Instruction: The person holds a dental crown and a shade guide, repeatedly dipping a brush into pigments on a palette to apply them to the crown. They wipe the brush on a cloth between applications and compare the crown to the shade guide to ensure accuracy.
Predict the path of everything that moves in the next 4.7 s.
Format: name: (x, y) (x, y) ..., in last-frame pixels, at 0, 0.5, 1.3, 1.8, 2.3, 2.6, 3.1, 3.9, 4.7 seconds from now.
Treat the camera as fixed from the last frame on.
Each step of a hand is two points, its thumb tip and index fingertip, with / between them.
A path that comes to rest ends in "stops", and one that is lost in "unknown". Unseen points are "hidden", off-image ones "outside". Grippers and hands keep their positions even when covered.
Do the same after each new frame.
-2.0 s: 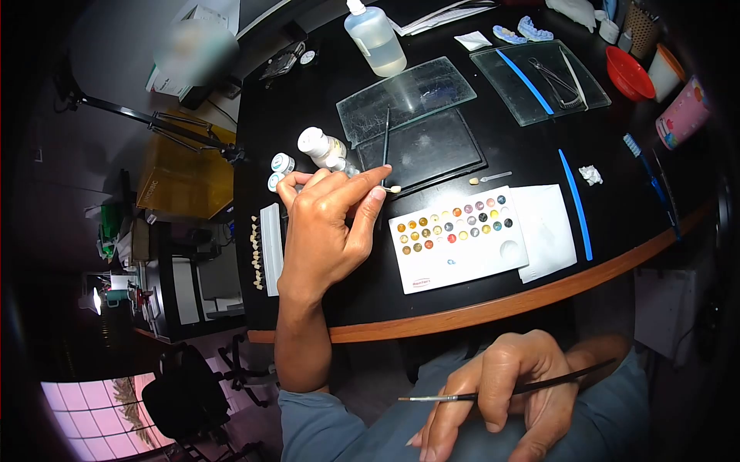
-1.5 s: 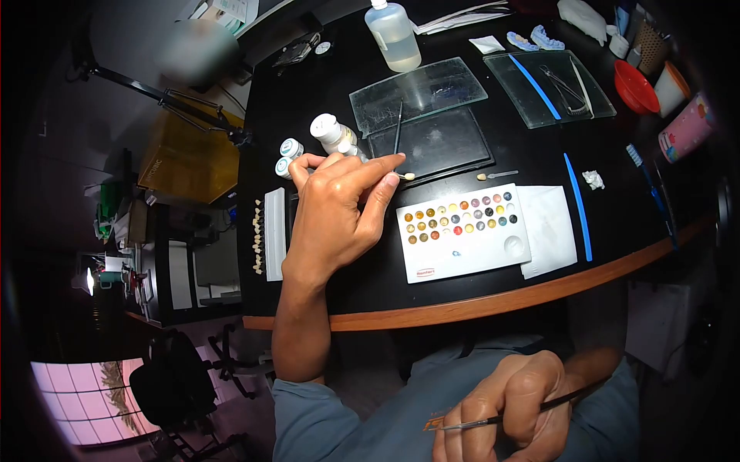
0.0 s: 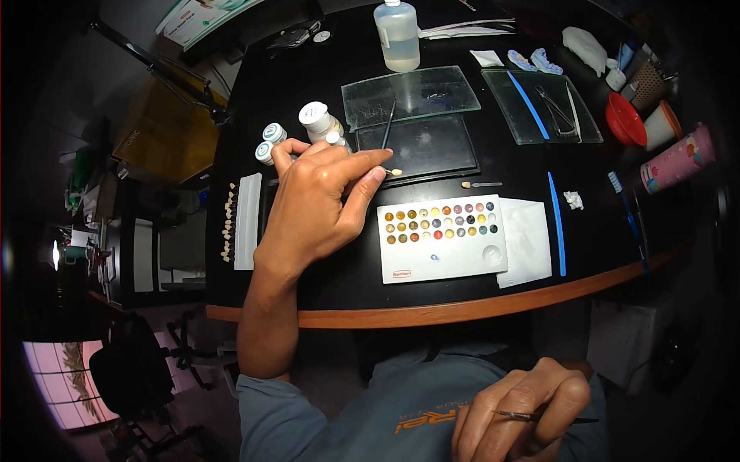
thin black paintbrush: (534, 418) (524, 423) (593, 215) (541, 189) (550, 191) (536, 187) (538, 187) (555, 180) (409, 367)
dental crown on metal holder: (394, 172) (399, 175) (399, 176) (399, 181) (400, 179) (399, 179) (400, 180) (393, 165) (351, 379)
tooth shade guide tab: (481, 185) (481, 185) (481, 185) (480, 179) (490, 187) (487, 187) (490, 186) (506, 172) (369, 382)
left hand: (376, 174)/(385, 156) (381, 177)/(383, 162) (381, 174)/(391, 159) (380, 175)/(389, 161) (385, 178)/(391, 164) (382, 176)/(389, 161) (383, 176)/(390, 161) (378, 169)/(386, 148) (348, 383)/(348, 373)
right hand: outside/(537, 446) outside/(525, 450) (566, 175)/(548, 196) (508, 175)/(519, 176) (515, 180)/(529, 181) (502, 182)/(524, 178) (506, 185)/(525, 179) (517, 171)/(542, 175) (375, 383)/(390, 373)

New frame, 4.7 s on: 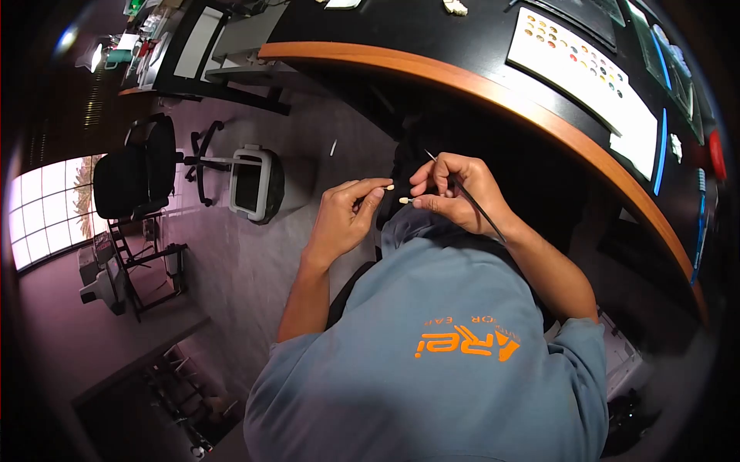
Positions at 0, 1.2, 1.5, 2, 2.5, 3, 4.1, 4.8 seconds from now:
thin black paintbrush: (469, 196) (460, 197) (461, 196) (463, 196) (464, 196) (465, 198) (464, 198) (503, 218)
dental crown on metal holder: (388, 187) (402, 198) (402, 199) (405, 200) (405, 201) (405, 202) (406, 202) (393, 192)
tooth shade guide tab: (408, 200) (409, 204) (410, 204) (412, 204) (413, 205) (413, 207) (414, 206) (542, 119)
left hand: (382, 189)/(387, 179) (393, 198)/(397, 186) (392, 199)/(397, 187) (395, 199)/(400, 188) (395, 201)/(399, 190) (396, 202)/(400, 189) (397, 204)/(401, 190) (385, 191)/(397, 171)
right hand: (419, 198)/(445, 193) (415, 206)/(442, 197) (417, 206)/(445, 197) (421, 207)/(446, 199) (418, 209)/(445, 198) (419, 211)/(447, 198) (419, 211)/(448, 200) (469, 209)/(491, 205)

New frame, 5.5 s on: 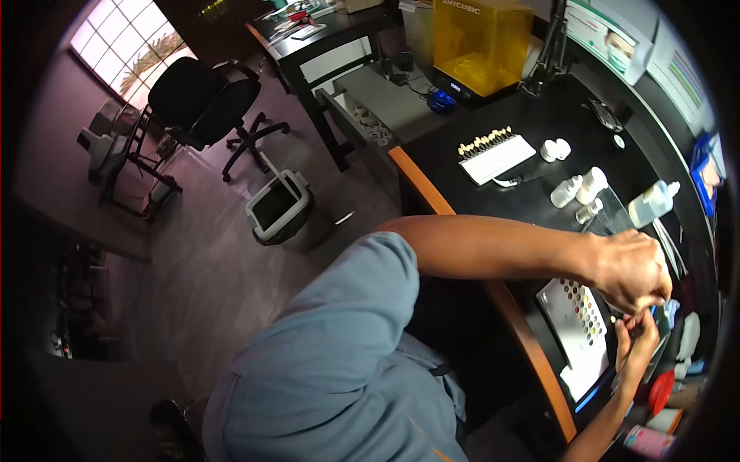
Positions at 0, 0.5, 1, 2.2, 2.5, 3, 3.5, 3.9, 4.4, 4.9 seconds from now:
thin black paintbrush: hidden hidden hidden (639, 390) (634, 389) (630, 393) (629, 394) (630, 392) (636, 337) (630, 386)
dental crown on metal holder: hidden hidden hidden (634, 315) (629, 323) (625, 327) (624, 330) (624, 330) (641, 305) (643, 304)

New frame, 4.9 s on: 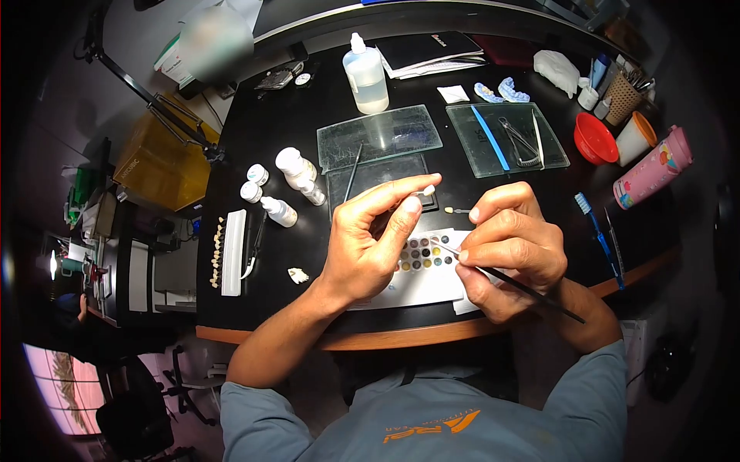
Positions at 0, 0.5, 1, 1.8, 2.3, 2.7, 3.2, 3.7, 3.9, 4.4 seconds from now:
thin black paintbrush: (509, 281) (516, 271) (506, 258) (502, 259) (457, 316) (453, 319) (462, 317) (460, 317) (465, 315) (490, 267)
dental crown on metal holder: (427, 191) (417, 188) (359, 193) (371, 191) (385, 197) (401, 194) (412, 198) stops
left hand: (416, 204)/(430, 180) (404, 199)/(432, 189) (340, 198)/(366, 214) (351, 201)/(377, 217) (363, 215)/(392, 217) (376, 212)/(392, 218) (380, 215)/(391, 219) (386, 219)/(392, 220) (384, 213)/(394, 219) (391, 208)/(421, 231)
right hand: (462, 263)/(464, 260) (472, 254)/(476, 247) (461, 237)/(462, 228) (459, 242)/(461, 231) (404, 297)/(414, 291) (400, 297)/(414, 294) (408, 292)/(423, 292) (409, 294)/(424, 294) (416, 295)/(431, 292) (447, 245)/(468, 241)

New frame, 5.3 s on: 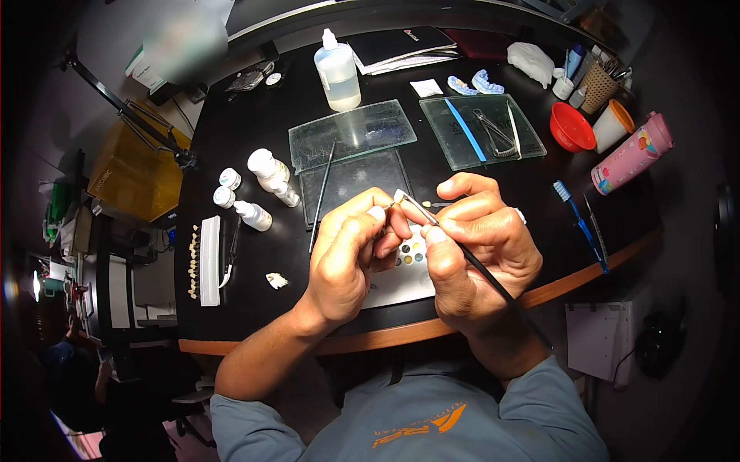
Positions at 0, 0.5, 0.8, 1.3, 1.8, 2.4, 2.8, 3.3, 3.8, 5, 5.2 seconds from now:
thin black paintbrush: (474, 262) (473, 263) (473, 262) (474, 264) (464, 265) (461, 264) (477, 265) (465, 278) stops
dental crown on metal holder: (398, 198) (398, 197) (397, 197) (397, 198) (390, 190) (391, 191) (386, 186) (394, 202) (396, 204) (389, 196) (390, 197)
left hand: (377, 210)/(402, 232) (376, 210)/(403, 233) (375, 210)/(403, 234) (374, 210)/(399, 234) (370, 201)/(409, 225) (368, 200)/(410, 222) (365, 198)/(398, 226) (371, 214)/(392, 228) stops
right hand: (428, 234)/(448, 238) (429, 234)/(446, 238) (427, 235)/(447, 239) (428, 237)/(448, 241) (422, 229)/(439, 240) (422, 232)/(435, 245) (431, 235)/(451, 229) (421, 248)/(440, 249) (418, 248)/(436, 247) (418, 247)/(436, 243) (414, 248)/(428, 241)

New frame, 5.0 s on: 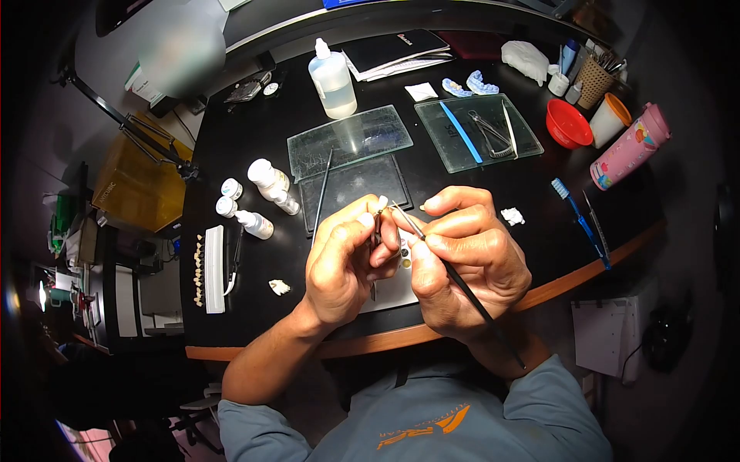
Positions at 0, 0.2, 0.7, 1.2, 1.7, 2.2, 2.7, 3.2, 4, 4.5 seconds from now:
thin black paintbrush: (457, 277) (454, 279) (454, 279) (453, 280) (459, 276) (457, 273) (503, 287) (492, 193) (487, 226) (486, 239)
dental crown on metal holder: (382, 202) (382, 203) (382, 203) (383, 203) (382, 199) (382, 193) (388, 195) (401, 217) (399, 215) (404, 218)
left hand: (361, 218)/(388, 240) (361, 219)/(387, 239) (362, 216)/(392, 238) (363, 215)/(396, 235) (363, 211)/(394, 236) (362, 205)/(389, 237) (371, 211)/(389, 237) (378, 223)/(390, 210) (381, 222)/(395, 218) (388, 226)/(404, 214)
right hand: (409, 251)/(426, 247) (405, 252)/(418, 245) (406, 252)/(419, 248) (407, 250)/(420, 245) (414, 244)/(428, 247) (414, 236)/(430, 241) (456, 253)/(473, 233) (445, 187)/(446, 176) (442, 215)/(442, 207) (447, 231)/(444, 222)

